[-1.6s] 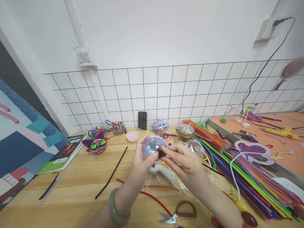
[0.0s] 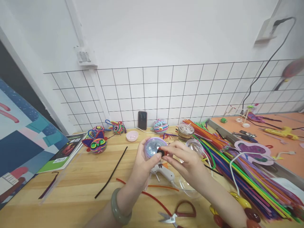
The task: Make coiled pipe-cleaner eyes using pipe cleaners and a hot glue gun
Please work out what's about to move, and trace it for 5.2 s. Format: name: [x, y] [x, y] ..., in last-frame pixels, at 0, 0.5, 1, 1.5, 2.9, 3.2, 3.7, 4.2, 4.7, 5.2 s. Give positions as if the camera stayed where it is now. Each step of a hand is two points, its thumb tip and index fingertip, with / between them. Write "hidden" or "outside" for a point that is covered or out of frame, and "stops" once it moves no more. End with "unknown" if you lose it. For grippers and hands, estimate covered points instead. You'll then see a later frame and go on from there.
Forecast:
translucent lavender plastic ball: [155, 148] [156, 148] [156, 148] [155, 147] [151, 145] [147, 143] [145, 142] [145, 142] [148, 143] [153, 147]
black, red and orange coiled eye: [162, 151] [163, 152] [164, 153] [159, 150] [155, 148] [151, 145] [149, 143] [149, 144] [153, 145] [160, 151]
left hand: [161, 153]/[152, 139] [158, 149]/[153, 138] [161, 152]/[154, 139] [158, 151]/[151, 138] [153, 148]/[148, 136] [149, 145]/[143, 134] [147, 144]/[141, 134] [148, 144]/[142, 135] [151, 146]/[145, 135] [158, 151]/[150, 138]
right hand: [167, 157]/[159, 150] [168, 156]/[161, 149] [168, 157]/[160, 150] [167, 157]/[162, 141] [176, 147]/[179, 160] [182, 142]/[180, 145] [164, 165]/[161, 169] [161, 176]/[164, 183] [164, 159]/[162, 156] [166, 157]/[159, 148]

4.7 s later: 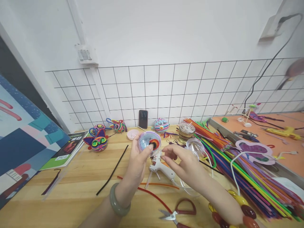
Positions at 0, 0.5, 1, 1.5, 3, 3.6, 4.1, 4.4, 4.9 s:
translucent lavender plastic ball: [149, 142] [153, 146] [154, 146] [154, 146] [146, 145] [148, 147] [155, 147] [155, 146] [132, 138]
black, red and orange coiled eye: [154, 144] [161, 150] [161, 149] [162, 151] [158, 150] [161, 153] [161, 152] [161, 152] [140, 142]
left hand: [152, 144]/[146, 134] [159, 149]/[151, 136] [159, 149]/[151, 137] [161, 151]/[153, 137] [155, 146]/[149, 135] [158, 148]/[151, 137] [151, 142]/[153, 137] [156, 145]/[152, 137] [139, 141]/[133, 130]
right hand: [165, 157]/[163, 154] [167, 156]/[160, 146] [167, 156]/[161, 145] [167, 157]/[159, 147] [164, 157]/[159, 142] [164, 157]/[158, 150] [166, 156]/[160, 149] [165, 156]/[160, 149] [167, 153]/[161, 142]

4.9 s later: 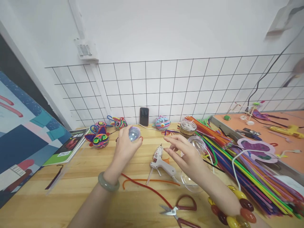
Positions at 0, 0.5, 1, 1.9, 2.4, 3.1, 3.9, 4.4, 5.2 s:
translucent lavender plastic ball: [134, 134] [133, 148] [132, 150] [128, 153] stops
black, red and orange coiled eye: [142, 139] [142, 149] [143, 162] [143, 162] [143, 162] hidden hidden hidden hidden
black pipe cleaner: hidden hidden hidden hidden [150, 150] [182, 170] [173, 176] [181, 177] [163, 157]
left hand: [140, 138]/[135, 127] [140, 151]/[136, 142] unknown
right hand: [169, 150]/[163, 139] [166, 152]/[160, 143] [165, 155]/[158, 146] [165, 158]/[157, 150] [169, 149]/[163, 140] [170, 157]/[163, 160] [169, 158]/[162, 157] [171, 154]/[164, 152] [169, 160]/[165, 161]

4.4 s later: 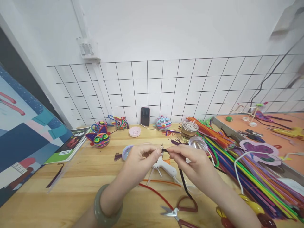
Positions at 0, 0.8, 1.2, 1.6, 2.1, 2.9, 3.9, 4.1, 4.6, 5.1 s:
black pipe cleaner: [183, 179] [164, 158] [182, 187] [185, 181] [189, 189] [167, 179] [188, 189] [181, 190] [166, 154] [181, 189]
left hand: [162, 151]/[165, 159] [166, 162]/[162, 162] [169, 156]/[165, 159] [163, 149]/[162, 158] [168, 156]/[163, 159] [166, 151]/[166, 155] [168, 153]/[168, 159] [166, 152]/[168, 158] [165, 148]/[166, 160] [167, 149]/[166, 160]
right hand: [173, 155]/[166, 153] [171, 160]/[166, 162] [172, 157]/[170, 163] [172, 157]/[168, 160] [172, 160]/[166, 161] [170, 159]/[164, 157] [173, 158]/[169, 160] [172, 159]/[166, 160] [176, 156]/[169, 157] [171, 159]/[164, 145]

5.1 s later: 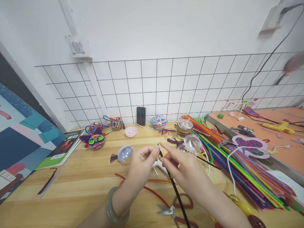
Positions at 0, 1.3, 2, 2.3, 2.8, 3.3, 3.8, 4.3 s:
black pipe cleaner: [175, 188] [176, 190] [196, 195] [185, 192] [166, 189] [198, 197] [170, 191] [189, 186]
left hand: [161, 149]/[160, 159] [163, 150]/[160, 159] [167, 164]/[163, 175] [163, 154]/[159, 164] [160, 147]/[159, 156] [165, 163]/[161, 173] [164, 150]/[160, 160] [155, 144]/[159, 155]
right hand: [165, 158]/[158, 145] [163, 159]/[159, 137] [168, 171]/[157, 145] [165, 165]/[158, 141] [162, 161]/[158, 136] [166, 173]/[156, 144] [159, 162]/[159, 136] [165, 160]/[162, 135]

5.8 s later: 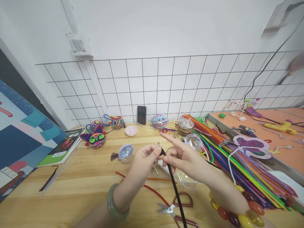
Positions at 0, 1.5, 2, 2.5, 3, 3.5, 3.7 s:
black pipe cleaner: [175, 186] [170, 172] [175, 181] [191, 185] [190, 185] [178, 187] [174, 187]
left hand: [163, 147]/[162, 156] [155, 142]/[155, 151] [158, 144]/[158, 152] [162, 157]/[160, 167] [163, 159]/[160, 166] [161, 150]/[158, 157] [161, 148]/[159, 155]
right hand: [164, 157]/[162, 133] [163, 154]/[163, 132] [160, 154]/[160, 157] [162, 165]/[163, 171] [163, 162]/[162, 166] [160, 157]/[161, 163] [159, 156]/[161, 163]

